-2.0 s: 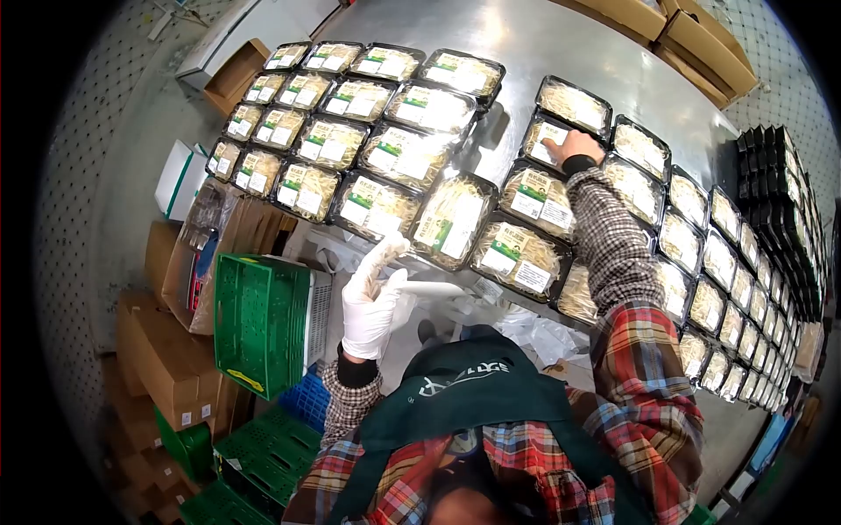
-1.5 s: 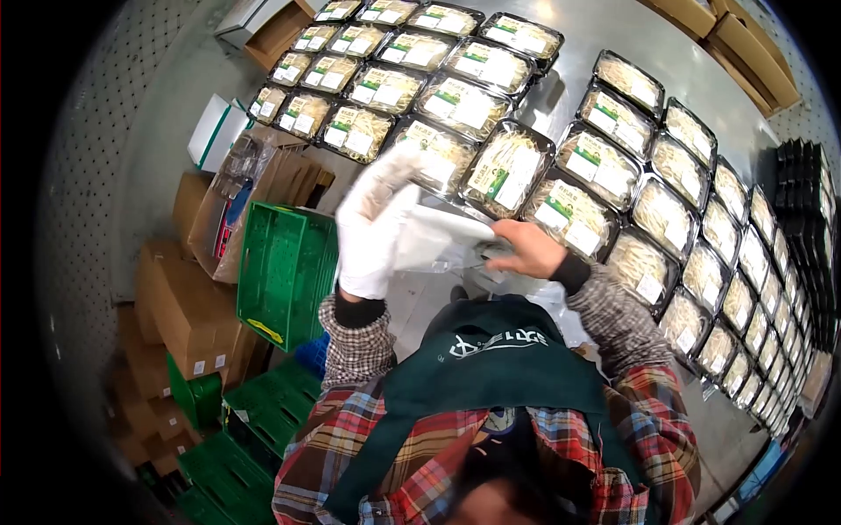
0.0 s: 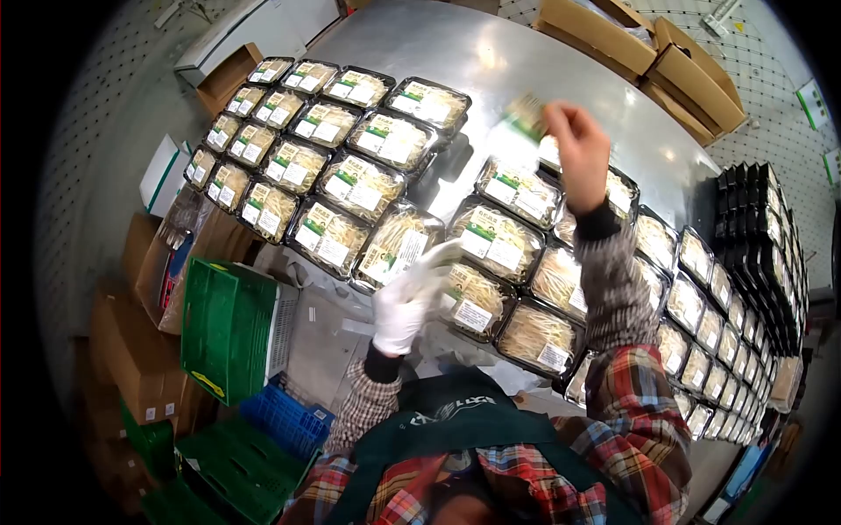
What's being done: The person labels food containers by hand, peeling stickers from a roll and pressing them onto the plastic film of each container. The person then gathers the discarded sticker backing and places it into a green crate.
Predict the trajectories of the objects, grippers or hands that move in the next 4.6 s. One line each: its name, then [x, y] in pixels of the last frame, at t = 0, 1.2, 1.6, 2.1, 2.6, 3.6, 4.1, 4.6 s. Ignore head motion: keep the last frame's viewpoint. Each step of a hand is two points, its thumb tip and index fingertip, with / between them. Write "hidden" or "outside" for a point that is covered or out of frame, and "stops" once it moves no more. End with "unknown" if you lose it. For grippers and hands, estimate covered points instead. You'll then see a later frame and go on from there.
long strip of labels on white backing: [427, 269] [476, 511] [379, 420] [525, 463] [503, 395] [573, 318] [498, 328] [493, 340]
green and white sticker: hidden hidden hidden [526, 444] [612, 288] [575, 281] [560, 278] [560, 278]
green and white sticker: hidden hidden hidden hidden hidden [612, 263] [582, 223] [582, 224]
left hand: [439, 286]/[438, 273] [504, 498]/[497, 496] [325, 414]/[316, 403] [530, 449]/[529, 427] [516, 407]/[518, 391] [555, 359]/[548, 350] [502, 369]/[497, 348] [501, 372]/[503, 363]
right hand: [549, 113]/[542, 111] [512, 521]/outside [543, 332]/[558, 319] [541, 458]/[546, 452] [630, 281]/[625, 277] [643, 258]/[639, 251] [584, 242]/[608, 211] [541, 378]/[537, 377]

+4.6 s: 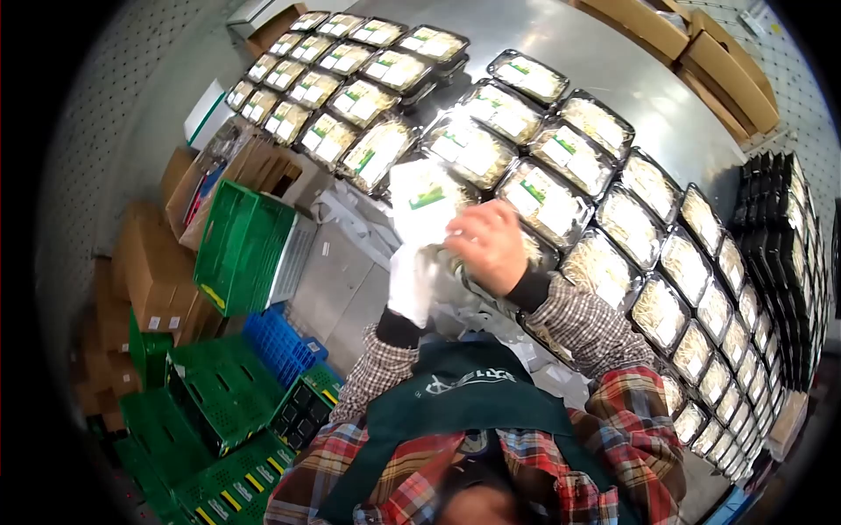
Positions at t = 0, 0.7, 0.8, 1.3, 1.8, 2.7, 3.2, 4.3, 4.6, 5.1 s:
long strip of labels on white backing: [426, 207] [447, 276] [448, 265] [474, 348] [505, 423] [421, 420] [446, 427] [573, 407] [570, 421] [555, 425]
left hand: [430, 244]/[435, 237] [445, 304]/[449, 304] [447, 294]/[453, 295] [470, 346]/[468, 333] [507, 416]/[504, 411] [401, 417]/[399, 401] [439, 436]/[404, 426] [543, 408]/[547, 424] [555, 407]/[560, 398] [552, 438]/[563, 419]
right hand: [463, 248]/[456, 242] [585, 107]/[601, 91] [581, 121]/[598, 105] [488, 355]/[485, 349] [523, 452]/[532, 442] [549, 323]/[588, 308] [467, 433]/[471, 430] [588, 410]/[583, 401] [613, 453]/[606, 444] [563, 448]/[563, 436]

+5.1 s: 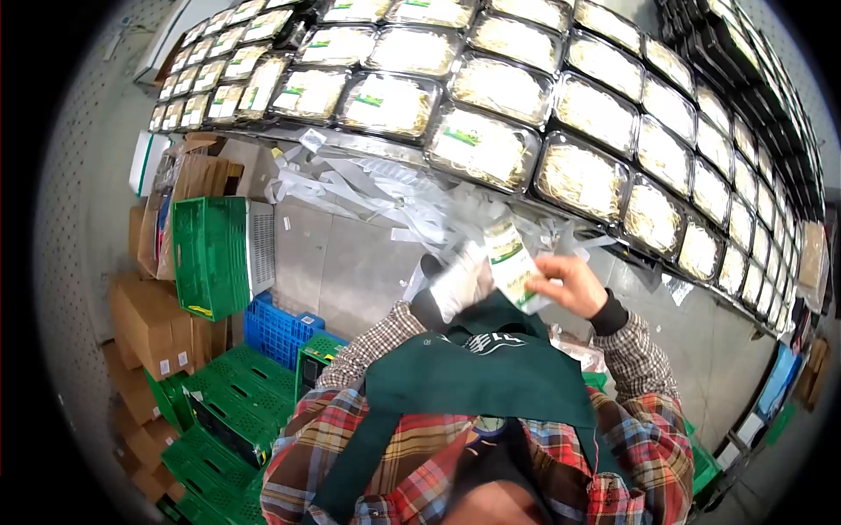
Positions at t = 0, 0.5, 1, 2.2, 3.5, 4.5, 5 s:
long strip of labels on white backing: [510, 260] [500, 227] [488, 184] [491, 113] [449, 186] [588, 322] [626, 311]
green and white sticker: hidden hidden [495, 150] [480, 78] stops
green and white sticker: hidden hidden hidden outside [499, 34] stops
left hand: [513, 277]/[520, 251] [477, 232]/[449, 203] [509, 176]/[507, 159] [487, 147]/[497, 132] [401, 168]/[397, 166] [568, 317]/[563, 309] [609, 297]/[610, 288]
right hand: [533, 286]/[528, 272] [507, 237]/[502, 230] [524, 115]/[516, 110] outside [510, 1]/outside [592, 329]/[605, 324] [637, 318]/[647, 309]

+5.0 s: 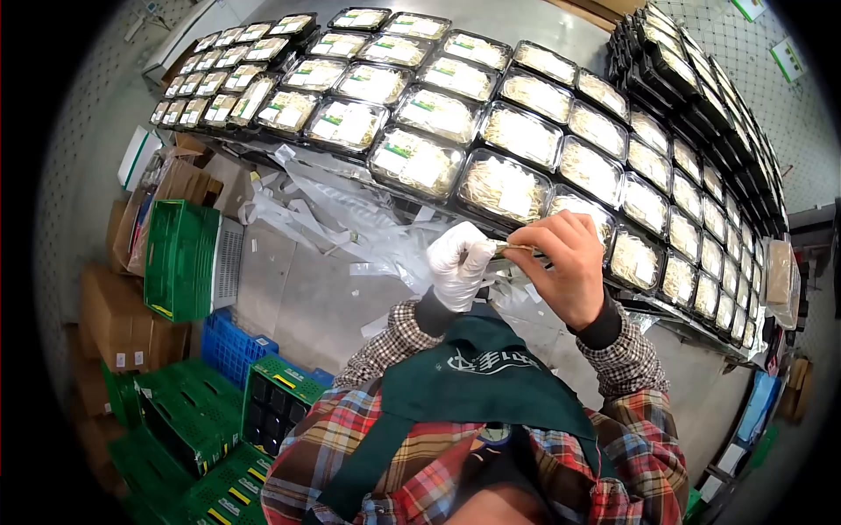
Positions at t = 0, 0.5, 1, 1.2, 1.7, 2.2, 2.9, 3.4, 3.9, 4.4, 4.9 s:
long strip of labels on white backing: [506, 252] [517, 261] [450, 234] [483, 225] [491, 210] [479, 172] [509, 164] [519, 154] [492, 199] [424, 306] [443, 362]
green and white sticker: hidden [519, 234] [485, 184] [486, 183] [486, 183] [486, 183] [486, 183] [486, 183] [486, 183] [486, 183] hidden
green and white sticker: hidden hidden hidden [490, 207] [548, 91] [534, 103] [518, 118] [518, 118] [518, 118] [518, 118] hidden
green and white sticker: hidden hidden hidden hidden hidden hidden [528, 78] [544, 73] [544, 73] hidden hidden
green and white sticker: hidden hidden hidden hidden hidden hidden hidden [524, 138] [551, 36] [539, 60] hidden
left hand: [491, 244]/[494, 238] [523, 250]/[514, 243] [454, 256]/[455, 236] [487, 234]/[489, 215] [488, 209]/[489, 199] [487, 191]/[487, 184] [521, 184]/[515, 171] [519, 159]/[503, 141] [504, 209]/[498, 199] [364, 315]/[362, 312] [386, 400]/[389, 395]
right hand: [514, 252]/[519, 239] [533, 206]/[533, 202] [489, 176]/[513, 144] [500, 204]/[491, 187] [554, 81]/[552, 82] [520, 138]/[501, 96] [533, 70]/[540, 71] [536, 137]/[532, 127] [567, 29]/[562, 28] [541, 70]/[553, 51] [545, 302]/[547, 312]

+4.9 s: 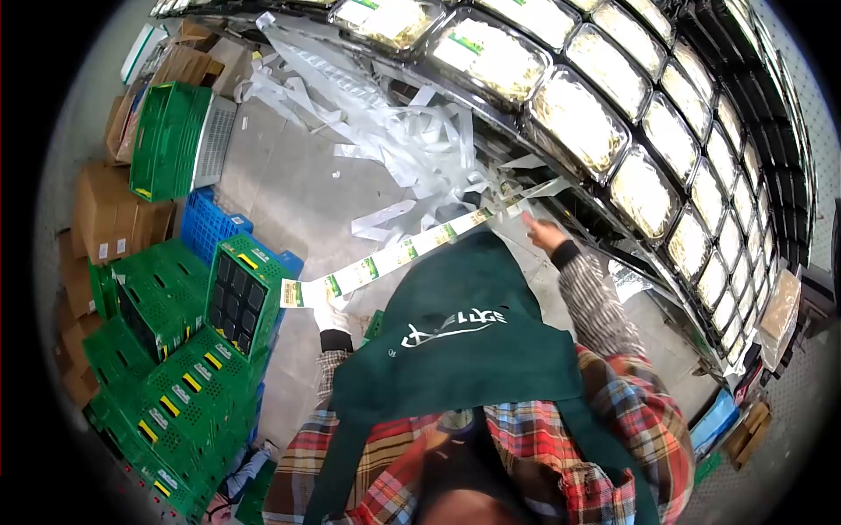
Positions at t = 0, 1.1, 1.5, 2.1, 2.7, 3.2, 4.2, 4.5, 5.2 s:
long strip of labels on white backing: [394, 257] [472, 183] [462, 141] [465, 237] [555, 301] [473, 343] [311, 249] [254, 221] [126, 267]
green plastic crate: hidden [619, 244] [606, 251] [619, 275] [575, 284] [515, 304] [294, 171] stops
left hand: [322, 288]/[328, 284] [372, 215]/[372, 216] [317, 160]/[316, 166] [462, 178]/[460, 172] [588, 270]/[583, 270] [435, 369]/[444, 371] [324, 291]/[326, 281] [279, 285]/[264, 263] [127, 286]/[114, 291]
right hand: [523, 213]/[526, 229] [626, 206]/[618, 211] [619, 242]/[612, 249] [611, 277]/[622, 294] [583, 339]/[583, 337] [567, 386]/[575, 382] [312, 229]/[338, 227] [275, 203]/[276, 200] unknown

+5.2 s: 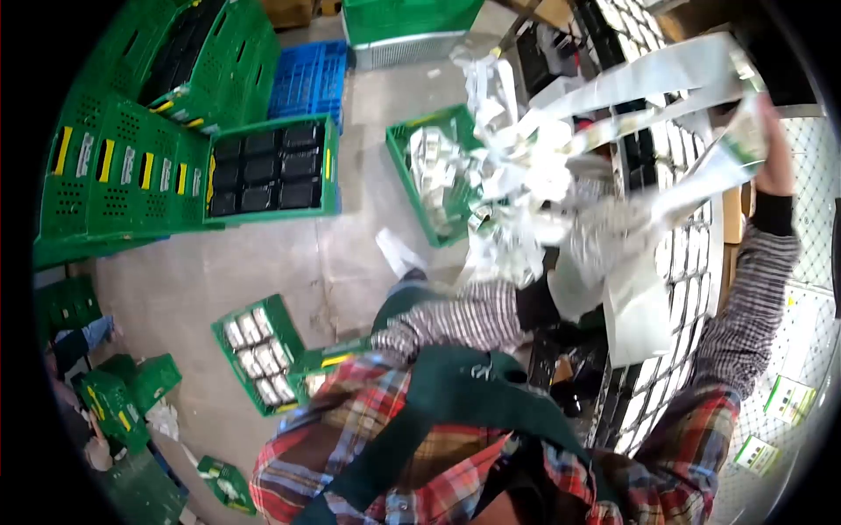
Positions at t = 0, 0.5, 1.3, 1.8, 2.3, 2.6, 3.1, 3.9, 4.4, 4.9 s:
long strip of labels on white backing: [578, 164] [507, 166] [497, 99] [530, 129] [522, 132] [537, 124] [542, 123] [537, 124] [526, 133] [507, 144]
right hand: [747, 114]/[716, 99] [560, 210]/[554, 212] [515, 176]/[519, 159] [549, 153]/[546, 134] [536, 186]/[546, 149] [544, 136]/[549, 133] [543, 135]/[550, 126] [542, 143]/[558, 134] [537, 139]/[538, 147] [517, 151]/[516, 160]

